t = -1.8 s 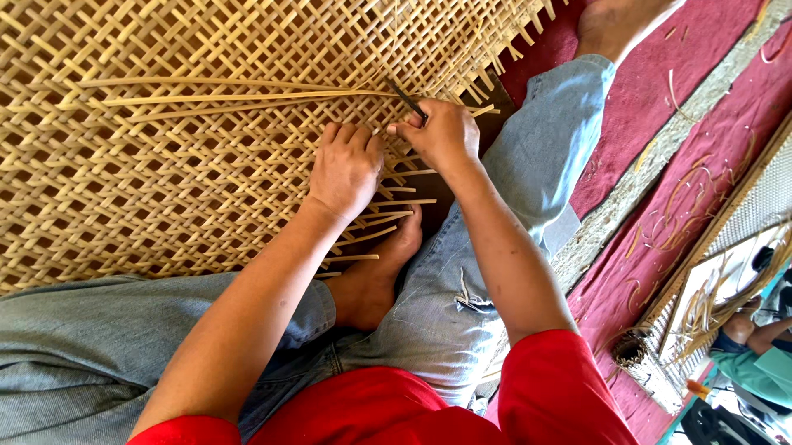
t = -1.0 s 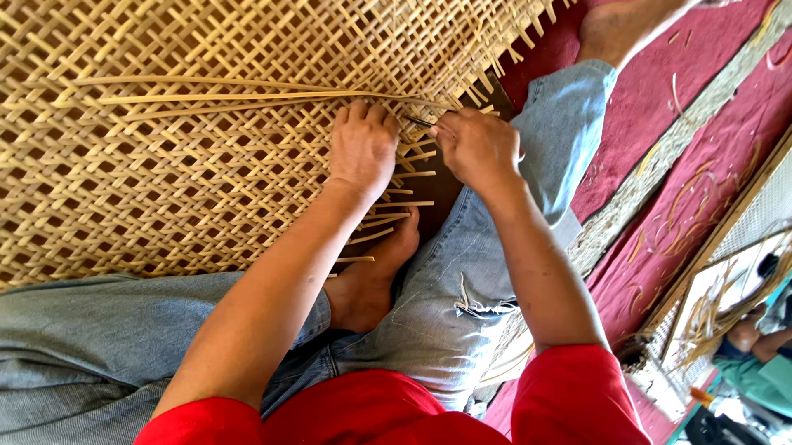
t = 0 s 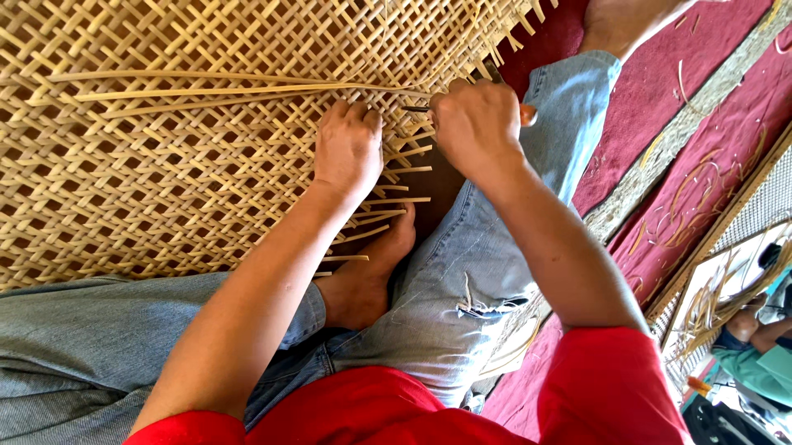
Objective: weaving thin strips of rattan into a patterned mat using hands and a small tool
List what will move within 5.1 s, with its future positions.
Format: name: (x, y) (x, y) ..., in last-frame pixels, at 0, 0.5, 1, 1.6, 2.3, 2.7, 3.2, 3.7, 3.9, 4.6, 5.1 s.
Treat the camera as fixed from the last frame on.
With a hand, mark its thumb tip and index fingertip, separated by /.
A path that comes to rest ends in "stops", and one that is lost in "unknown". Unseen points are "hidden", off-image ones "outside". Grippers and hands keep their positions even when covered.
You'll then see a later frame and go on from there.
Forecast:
small metal tool with orange-red handle: (448, 111) (433, 110) (434, 103) (441, 110) (502, 101) (467, 124) (462, 120) (458, 119) stops
thin rattan strip with short free end: (390, 126) (395, 119) (399, 118) (399, 118) (448, 117) (429, 121) (418, 125) (417, 125) (416, 126) stops
left hand: (360, 130)/(373, 131) (372, 124)/(386, 121) (377, 122)/(383, 117) (383, 121)/(386, 121) (422, 129)/(436, 101) (401, 130)/(394, 136) (403, 129)/(396, 147) (408, 130)/(402, 148) (410, 131)/(407, 148) (408, 135)/(413, 151) (413, 132)/(418, 143)
right hand: (452, 109)/(455, 126) (430, 112)/(437, 114) (434, 101)/(447, 120) (435, 120)/(449, 122) (472, 102)/(485, 105) (458, 124)/(468, 132) (442, 119)/(467, 126) (438, 116)/(461, 127) (438, 115)/(461, 126) (432, 117)/(457, 124) (431, 115)/(459, 123)

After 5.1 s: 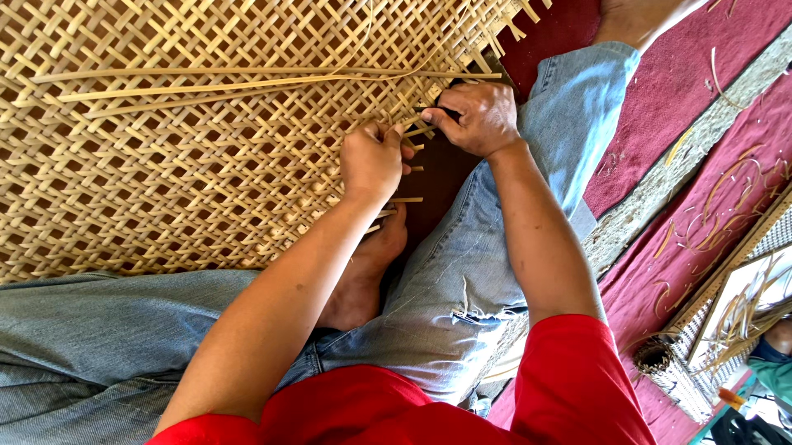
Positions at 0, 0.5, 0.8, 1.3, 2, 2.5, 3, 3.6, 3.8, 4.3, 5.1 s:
small metal tool with orange-red handle: (447, 111) (453, 113) (449, 110) (459, 115) (481, 95) (490, 78) (529, 142) (120, 132) (144, 121) (206, 161) (83, 113)
thin rattan strip with short free end: (407, 122) (423, 117) (416, 119) (422, 119) (437, 114) (426, 110) (452, 110) (452, 110) (452, 110) (452, 110) hidden
long thin rattan strip: (208, 99) (208, 99) (208, 99) (208, 99) (208, 99) (208, 99) (208, 99) (141, 134) (126, 126) outside (2, 149)
left hand: (400, 128)/(405, 139) (407, 127)/(394, 131) (397, 127)/(387, 125) (396, 133)/(394, 130) (400, 136)/(389, 118) (399, 158)/(395, 120) (152, 150)/(150, 115) (68, 132)/(73, 116) (82, 125)/(83, 108) outside (45, 149)/(56, 154)
right hand: (422, 109)/(453, 118) (447, 110)/(470, 125) (443, 110)/(465, 126) (446, 117)/(460, 116) (466, 101)/(479, 103) (465, 65)/(470, 74) (502, 119)/(502, 122) (132, 144)/(113, 118) (151, 139)/(137, 110) (173, 154)/(173, 152) (69, 145)/(87, 137)

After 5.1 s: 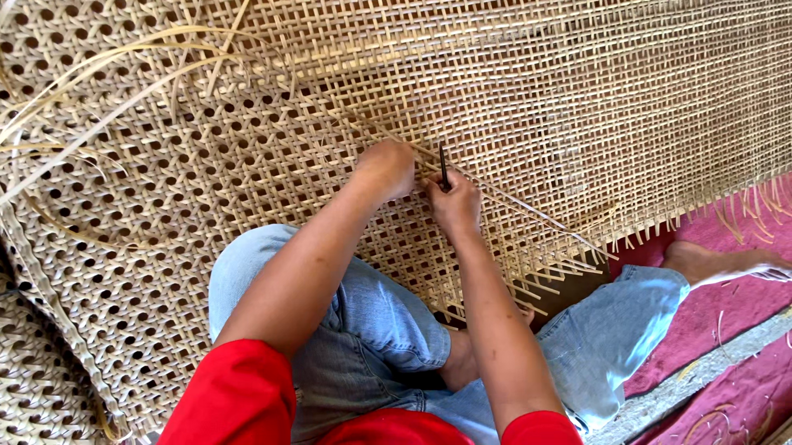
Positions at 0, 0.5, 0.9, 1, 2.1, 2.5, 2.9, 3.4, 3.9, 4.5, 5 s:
small metal tool with orange-red handle: (444, 177) (442, 171) (443, 172) (442, 167) (445, 191) (442, 193) (445, 179) (488, 205) (459, 177) (470, 193) (468, 193)
long thin rattan strip: (421, 177) (417, 159) (422, 159) (419, 159) (407, 149) (413, 153) (419, 156) (455, 194) (436, 184) (437, 181) (446, 185)
left hand: (404, 180)/(398, 183) (403, 174)/(398, 179) (407, 179)/(400, 183) (406, 176)/(400, 182) (400, 174)/(401, 175) (403, 178)/(406, 178) (413, 175)/(412, 180) (432, 201)/(436, 196) (417, 189)/(412, 194) (417, 191)/(411, 202) (425, 188)/(421, 200)
right hand: (424, 186)/(428, 186) (418, 183)/(430, 190) (424, 178)/(434, 185) (436, 178)/(440, 184) (453, 200)/(448, 197) (449, 197)/(449, 193) (437, 181)/(443, 185) (471, 208)/(468, 212) (435, 191)/(454, 194) (468, 199)/(473, 206) (463, 195)/(465, 189)

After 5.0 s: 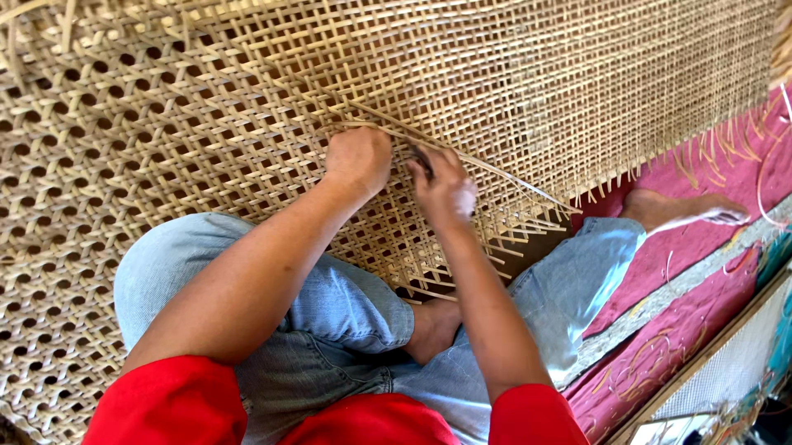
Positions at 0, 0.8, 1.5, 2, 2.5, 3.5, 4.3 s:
small metal tool with orange-red handle: (423, 161) (496, 220) (433, 152) (447, 170) (452, 174) (494, 183) (470, 200)
long thin rattan strip: (396, 156) (458, 198) (414, 164) (410, 159) (431, 161) (415, 143) (442, 164)
left hand: (373, 158)/(371, 171) (438, 182)/(451, 175) (389, 174)/(388, 184) (393, 170)/(395, 177) (412, 167)/(414, 167) (342, 138)/(345, 138) (411, 184)/(424, 158)
right hand: (417, 164)/(419, 157) (475, 207)/(477, 210) (413, 168)/(428, 173) (449, 179)/(450, 187) (442, 175)/(445, 167) (479, 172)/(480, 178) (457, 196)/(464, 183)

